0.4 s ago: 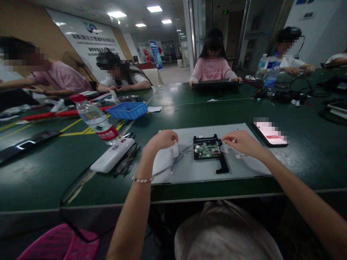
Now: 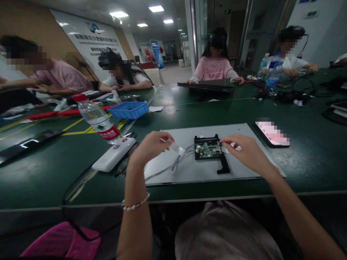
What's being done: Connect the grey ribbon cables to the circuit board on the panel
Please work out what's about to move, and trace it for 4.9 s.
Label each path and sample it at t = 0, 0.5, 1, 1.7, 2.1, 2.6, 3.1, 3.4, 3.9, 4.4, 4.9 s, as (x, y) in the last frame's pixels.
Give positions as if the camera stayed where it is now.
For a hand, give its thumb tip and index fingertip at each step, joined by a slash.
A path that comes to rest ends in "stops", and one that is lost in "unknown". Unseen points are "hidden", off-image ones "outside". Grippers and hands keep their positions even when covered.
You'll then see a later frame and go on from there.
long white tape strip: (177, 149) (178, 156) (179, 158) (181, 159) (182, 158) (182, 159) (178, 152) (180, 149) (174, 146) (174, 149) (174, 153)
left hand: (173, 143)/(175, 144) (174, 150)/(173, 142) (181, 163)/(182, 157) (183, 162)/(181, 154) (183, 161)/(182, 156) (193, 166)/(193, 158) (185, 162)/(188, 158) (176, 156)/(180, 149) (176, 156)/(180, 152) (183, 147)/(185, 140) (196, 130)/(199, 130)
right hand: (226, 145)/(220, 143) (191, 173)/(183, 163) (186, 185)/(183, 168) (190, 181)/(184, 170) (190, 179)/(184, 171) (227, 155)/(222, 149) (231, 149)/(225, 147) (228, 152)/(223, 146) (228, 153)/(224, 147) (241, 144)/(235, 144) (215, 137)/(210, 136)

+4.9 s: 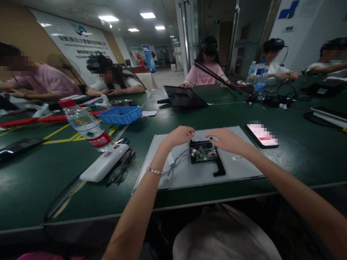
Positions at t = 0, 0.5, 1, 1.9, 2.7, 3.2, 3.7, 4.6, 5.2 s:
small white tape piece: hidden hidden hidden hidden hidden hidden hidden (230, 146) (224, 151)
left hand: (192, 135)/(195, 134) (191, 140)/(192, 143) (192, 141)/(192, 144) (193, 141)/(193, 143) (192, 141)/(193, 143) (193, 141)/(194, 143) (194, 140)/(193, 143) (209, 146)/(212, 145) (210, 148)/(215, 147)
right hand: (210, 141)/(206, 139) (198, 142)/(197, 143) (221, 137)/(217, 137) (219, 136)/(218, 137) (209, 140)/(207, 143) (210, 140)/(207, 142) (209, 140)/(206, 142) (236, 146)/(232, 145) (226, 151)/(224, 151)

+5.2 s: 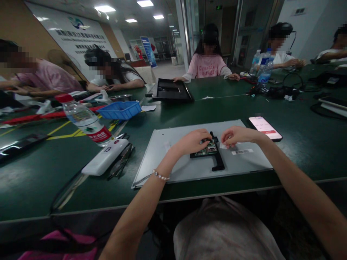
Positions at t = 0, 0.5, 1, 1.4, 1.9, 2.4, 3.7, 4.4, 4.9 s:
long white tape strip: (168, 147) (168, 147) (168, 147) (168, 147) (168, 147) (169, 152) (177, 156) stops
left hand: (209, 142)/(213, 141) (214, 150)/(221, 149) (214, 150)/(221, 149) (214, 150)/(220, 150) (193, 131)/(199, 127) (170, 146)/(170, 143) (179, 159)/(177, 153) (176, 159)/(176, 153) (176, 157)/(176, 153)
right hand: (225, 145)/(223, 145) (223, 148)/(218, 147) (222, 147)/(218, 147) (222, 147)/(218, 148) (218, 137)/(215, 138) (215, 141)/(211, 143) (183, 182)/(180, 169) (184, 186)/(185, 174) (182, 181)/(182, 170)

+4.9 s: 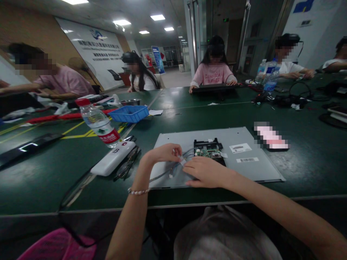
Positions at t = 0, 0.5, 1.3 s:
left hand: (181, 161)/(181, 157) (176, 155)/(176, 154) (177, 155)/(180, 152)
right hand: (186, 185)/(187, 175) (187, 185)/(185, 175) (229, 153)/(224, 150)

